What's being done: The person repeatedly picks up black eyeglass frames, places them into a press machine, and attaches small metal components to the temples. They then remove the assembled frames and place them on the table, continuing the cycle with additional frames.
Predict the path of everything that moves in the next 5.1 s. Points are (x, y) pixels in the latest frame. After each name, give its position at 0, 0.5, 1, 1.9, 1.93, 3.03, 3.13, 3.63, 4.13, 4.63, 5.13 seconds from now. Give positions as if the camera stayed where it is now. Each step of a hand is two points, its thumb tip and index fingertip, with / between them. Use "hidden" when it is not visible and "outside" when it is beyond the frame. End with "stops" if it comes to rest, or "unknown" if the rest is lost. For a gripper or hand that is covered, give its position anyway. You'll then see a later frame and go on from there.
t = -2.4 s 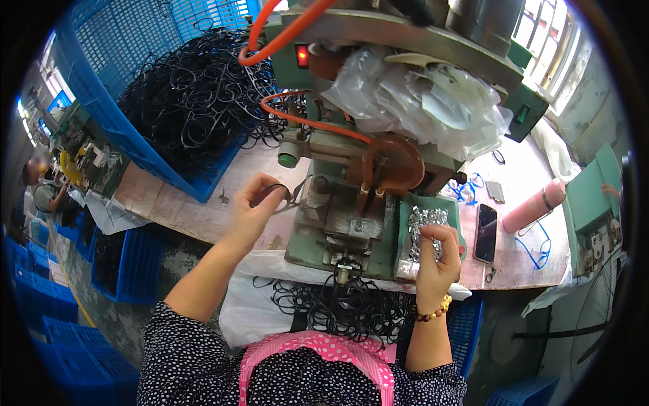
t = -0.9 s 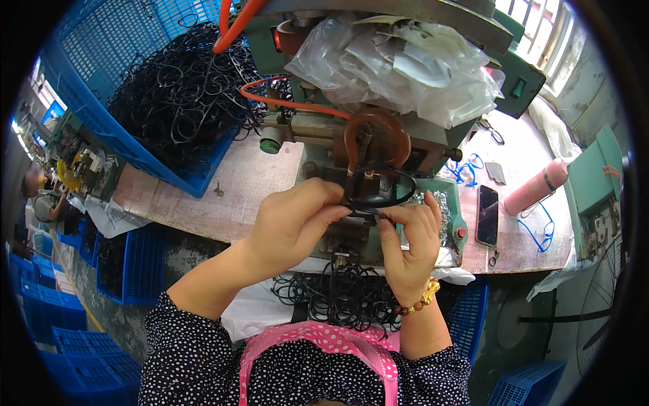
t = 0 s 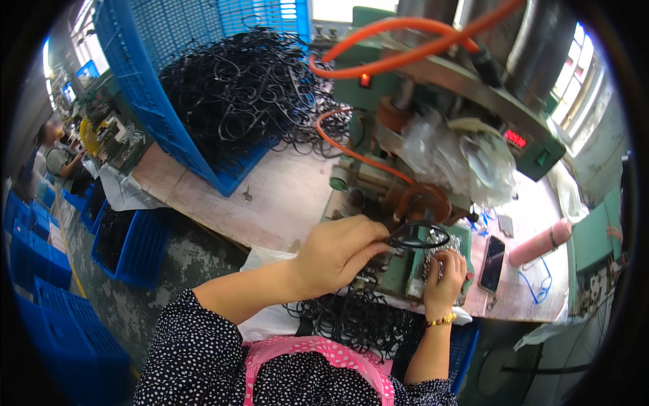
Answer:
black eyeglass frame: (414, 236) (425, 245) (425, 245) hidden hidden hidden hidden hidden hidden hidden hidden
black eyeglass frame: hidden hidden hidden (290, 170) (299, 172) (330, 172) (339, 201) (393, 235) (409, 235) (420, 241) (420, 241)
left hand: (375, 245)/(379, 234) (232, 108)/(237, 100) (216, 81)/(214, 77) (269, 164)/(290, 157) (281, 170)/(300, 161) (330, 186)/(335, 174) (342, 214)/(349, 203) (386, 248)/(388, 238) (388, 250)/(395, 235) (237, 92)/(237, 78) (223, 71)/(221, 65)
right hand: (436, 261)/(437, 259) (443, 263)/(443, 259) (443, 267)/(443, 258) (431, 258)/(433, 252) (425, 256)/(428, 250) (383, 236)/(406, 212) (387, 238)/(409, 214) (463, 266)/(475, 253) (432, 270)/(433, 268) (434, 267)/(437, 264) (444, 269)/(446, 268)

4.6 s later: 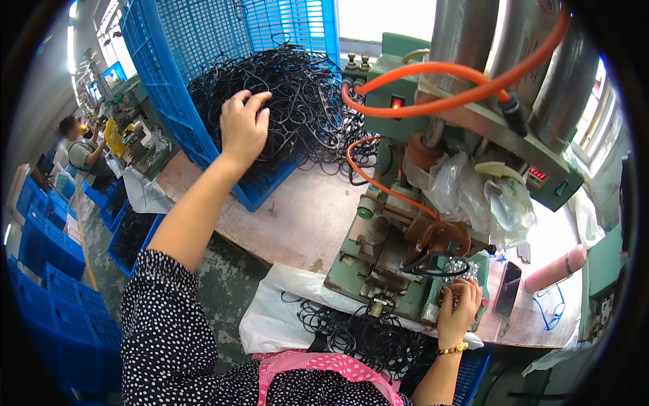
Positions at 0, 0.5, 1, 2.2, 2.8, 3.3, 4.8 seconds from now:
black eyeglass frame: hidden hidden (259, 156) (307, 246) (352, 199) (359, 197) (406, 240)
left hand: (266, 110)/(266, 97) (253, 89)/(251, 81) (265, 183)/(264, 178) (307, 241)/(309, 229) (342, 209)/(347, 197) (350, 204)/(357, 192) (401, 258)/(401, 253)
right hand: (450, 292)/(454, 290) (461, 294)/(462, 294) (461, 294)/(461, 290) (457, 293)/(459, 288) (405, 266)/(428, 246) (404, 264)/(429, 241) outside

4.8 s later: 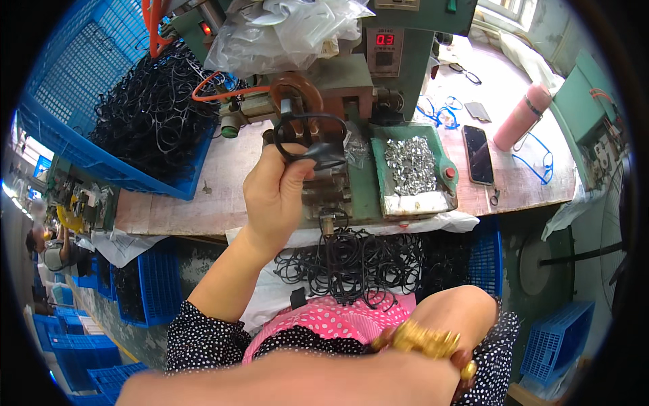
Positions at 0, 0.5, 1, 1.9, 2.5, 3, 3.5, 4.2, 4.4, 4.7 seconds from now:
pile of black eyeglass frames: (350, 264) (350, 264) (350, 264) (350, 264) (350, 264) (350, 264) (350, 264) (360, 269) (365, 272) (357, 272)
left hand: (306, 160)/(304, 156) (306, 176)/(301, 147) (279, 301)/(279, 297) (272, 324)/(272, 318) (309, 226)/(313, 207) (307, 218)/(321, 211) (310, 225)/(318, 210) (316, 269)/(322, 253) (310, 286)/(314, 260) (307, 319)/(319, 306)
right hand: outside (261, 404)/(244, 392) (329, 347)/(313, 341) (328, 368)/(304, 363) (334, 353)/(311, 349) (336, 344)/(314, 339) (356, 234)/(354, 209) (382, 249)/(374, 242) (405, 246)/(396, 238) (387, 249)/(379, 243)

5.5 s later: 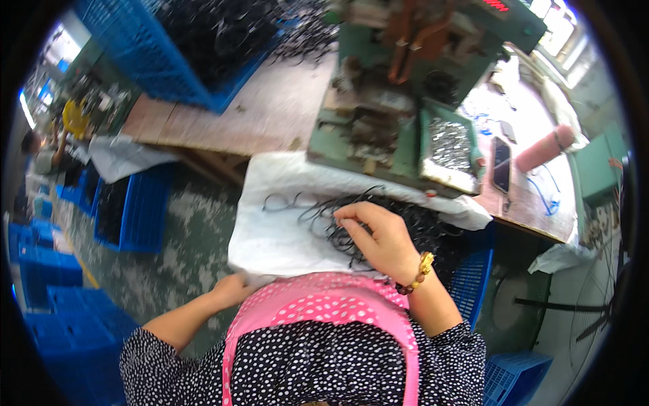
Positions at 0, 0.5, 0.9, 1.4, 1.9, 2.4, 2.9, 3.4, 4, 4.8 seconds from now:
black eyeglass frame: hidden hidden hidden hidden hidden (273, 70) (275, 101) (293, 104) (275, 66) (251, 46)
left hand: (260, 285)/(252, 282) (229, 178)/(235, 172) (270, 151)/(277, 147) (271, 143)/(277, 140) (260, 57)/(257, 24) (287, 106)/(293, 87) (256, 108)/(257, 91) (282, 98)/(285, 96) (278, 66)/(278, 60) (243, 46)/(250, 45)
right hand: (348, 222)/(342, 214) (447, 148)/(460, 129) (455, 151)/(460, 139) (455, 168)/(469, 152) (454, 150)/(456, 150) (458, 152)/(460, 148) (457, 154)/(455, 148) (458, 156)/(457, 148) (424, 129)/(428, 121) (416, 131)/(424, 120)

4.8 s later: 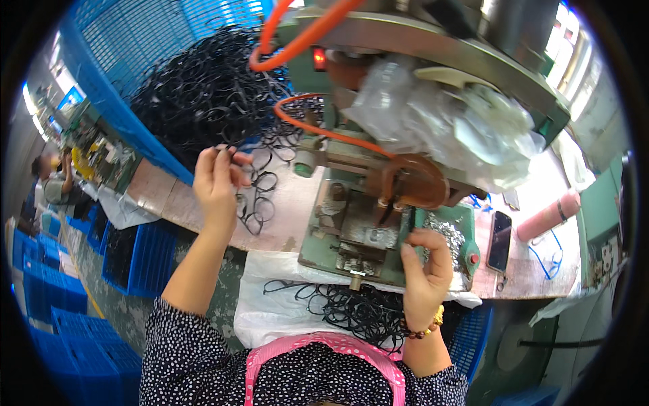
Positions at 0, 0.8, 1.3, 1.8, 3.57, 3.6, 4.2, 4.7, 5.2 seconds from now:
black eyeglass frame: (233, 162) (368, 233) (389, 237) (413, 230) hidden hidden hidden hidden hidden
black eyeglass frame: (248, 213) (248, 213) (248, 213) (248, 213) (294, 174) (297, 171) (374, 223) (381, 229) (406, 230)
left hand: (228, 155)/(235, 152) (354, 244)/(355, 233) (375, 253)/(371, 234) (377, 248)/(374, 230) (282, 192)/(299, 179) (281, 185)/(297, 173) (355, 241)/(360, 228) (369, 247)/(369, 232) (274, 189)/(270, 184)
right hand: (403, 250)/(411, 240) (390, 235)/(410, 207) (465, 250)/(472, 239) (435, 252)/(437, 247) (398, 233)/(408, 210) (390, 233)/(404, 206) (398, 237)/(417, 206) (455, 254)/(461, 243) (439, 252)/(441, 249)

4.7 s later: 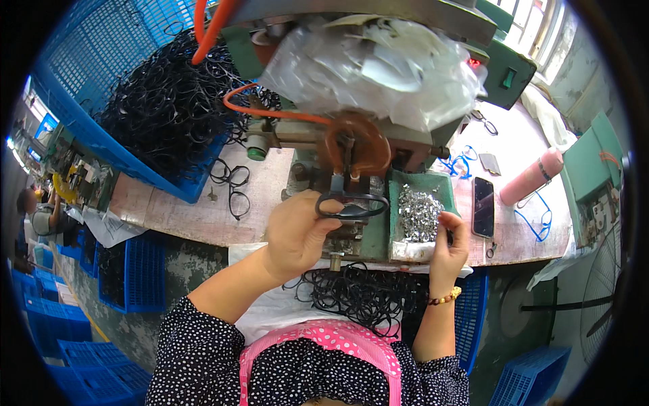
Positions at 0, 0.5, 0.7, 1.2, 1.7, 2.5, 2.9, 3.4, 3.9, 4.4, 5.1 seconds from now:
black eyeglass frame: (350, 205) (376, 202) (376, 202) (376, 202) (376, 202) hidden hidden hidden hidden hidden hidden
black eyeglass frame: (238, 191) (241, 191) (241, 191) (231, 187) (247, 202) (245, 187) (259, 152) (339, 199) (350, 209) (352, 199) (354, 194)
black eyeglass frame: (228, 174) (228, 174) (228, 174) (241, 163) (263, 187) (179, 156) (180, 138) (250, 186) (258, 204) (273, 185) (275, 161)
left hand: (339, 224)/(336, 209) (244, 182)/(240, 177) (237, 195)/(233, 196) (227, 186)/(228, 184) (247, 196)/(250, 196) (227, 198)/(241, 174) (242, 164)/(254, 147) (325, 222)/(325, 213) (339, 227)/(339, 213) (341, 221)/(341, 205) (285, 200)/(303, 176)
right hand: (437, 224)/(442, 213) (419, 224)/(421, 221) (420, 221)/(422, 216) (420, 228)/(418, 221) (421, 231)/(419, 225) (385, 219)/(391, 212) (343, 211)/(363, 182) (385, 211)/(393, 188) (442, 222)/(445, 210) (417, 226)/(419, 223) (412, 226)/(418, 222)

